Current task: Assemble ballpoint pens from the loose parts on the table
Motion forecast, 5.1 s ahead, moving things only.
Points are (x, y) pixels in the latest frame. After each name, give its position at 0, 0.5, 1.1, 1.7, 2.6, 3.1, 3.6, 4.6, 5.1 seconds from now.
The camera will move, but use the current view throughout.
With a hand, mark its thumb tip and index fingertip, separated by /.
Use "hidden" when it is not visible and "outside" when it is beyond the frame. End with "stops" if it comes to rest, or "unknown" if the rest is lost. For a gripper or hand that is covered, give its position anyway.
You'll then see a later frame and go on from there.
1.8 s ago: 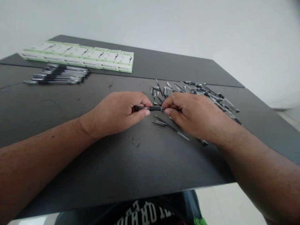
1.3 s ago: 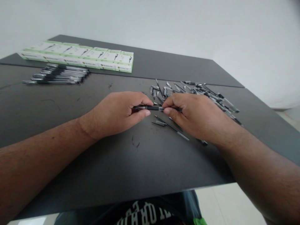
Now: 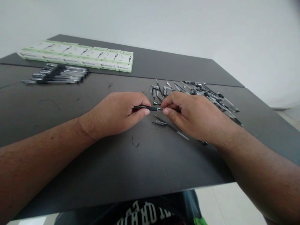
capped black ballpoint pen: (157, 109) (157, 110) (157, 112) (113, 97) (63, 88) (53, 83) (57, 82) stops
left hand: (147, 110)/(149, 108) (146, 110)/(147, 110) (148, 114)/(151, 110) (108, 97)/(110, 99) (62, 89)/(53, 91) (61, 85)/(41, 86) (66, 86)/(56, 82) (122, 100)/(124, 97) (123, 101)/(125, 98)
right hand: (164, 111)/(161, 109) (164, 113)/(160, 111) (162, 115)/(159, 114) (164, 108)/(161, 102) (163, 114)/(158, 108) (164, 116)/(157, 109) (166, 111)/(159, 106) (184, 100)/(182, 101) (182, 111)/(177, 106)

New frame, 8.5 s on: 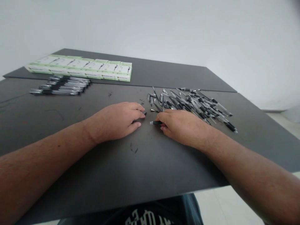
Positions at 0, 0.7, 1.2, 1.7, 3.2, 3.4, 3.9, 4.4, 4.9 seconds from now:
clear pen barrel with black grip: (162, 124) (160, 128) (159, 129) (154, 132) (157, 132) (157, 130) (161, 122) (163, 114) (166, 107)
thin black ink refill: hidden (144, 124) (143, 126) (141, 130) (143, 130) (143, 128) (148, 121) (150, 113) (133, 92)
left hand: (139, 123)/(144, 119) (141, 125)/(146, 124) (142, 128)/(145, 128) (143, 133)/(140, 135) (140, 129)/(139, 133) (139, 128)/(141, 131) (143, 121)/(141, 123) (137, 107)/(134, 109) (117, 84)/(111, 87)
right hand: (163, 125)/(158, 124) (163, 129)/(158, 129) (161, 129)/(157, 130) (158, 132)/(153, 133) (156, 136)/(154, 134) (157, 134)/(154, 133) (159, 126)/(155, 125) (157, 116)/(156, 116) (163, 107)/(158, 108)

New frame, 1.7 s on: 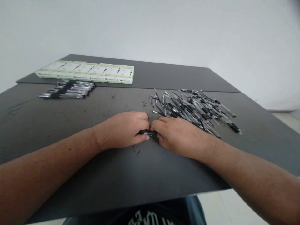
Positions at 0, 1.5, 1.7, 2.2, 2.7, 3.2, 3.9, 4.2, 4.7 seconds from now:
clear pen barrel with black grip: (156, 134) (159, 133) (159, 132) (163, 124) (165, 115) (168, 109) stops
thin black ink refill: (143, 132) (145, 131) (144, 130) (149, 123) (151, 115) (135, 95) stops
left hand: (146, 135)/(143, 136) (142, 131)/(142, 135) (141, 130)/(143, 133) (145, 122)/(143, 125) (139, 109)/(136, 111) (120, 87)/(114, 90) (120, 90)/(112, 90) (118, 88)/(112, 91) (118, 86)/(117, 91)
right hand: (159, 134)/(155, 134) (158, 137)/(156, 136) (159, 135)/(156, 135) (161, 127)/(157, 127) (159, 118)/(158, 117) (164, 109)/(160, 110) stops

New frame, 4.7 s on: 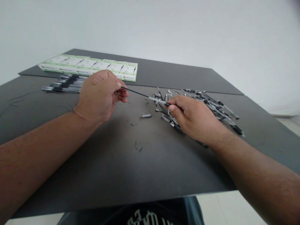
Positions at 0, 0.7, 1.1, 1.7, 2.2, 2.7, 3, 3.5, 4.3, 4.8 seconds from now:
clear pen barrel with black grip: (172, 106) (171, 112) (168, 118) (166, 117) (165, 116) (166, 116) stops
thin black ink refill: (140, 94) (154, 108) (156, 115) hidden hidden hidden hidden hidden hidden hidden
left hand: (123, 82)/(121, 87) (143, 106)/(144, 106) (148, 114)/(149, 116) (146, 116)/(146, 118) (145, 114)/(145, 117) (146, 115)/(146, 118) stops
right hand: (169, 106)/(165, 109) (166, 113)/(160, 112) (164, 121)/(162, 119) (163, 118)/(159, 118) (165, 117)/(161, 118) (164, 118)/(163, 119) (163, 119)/(163, 119) (163, 118)/(161, 121) (162, 120)/(161, 120) (162, 120)/(160, 122)

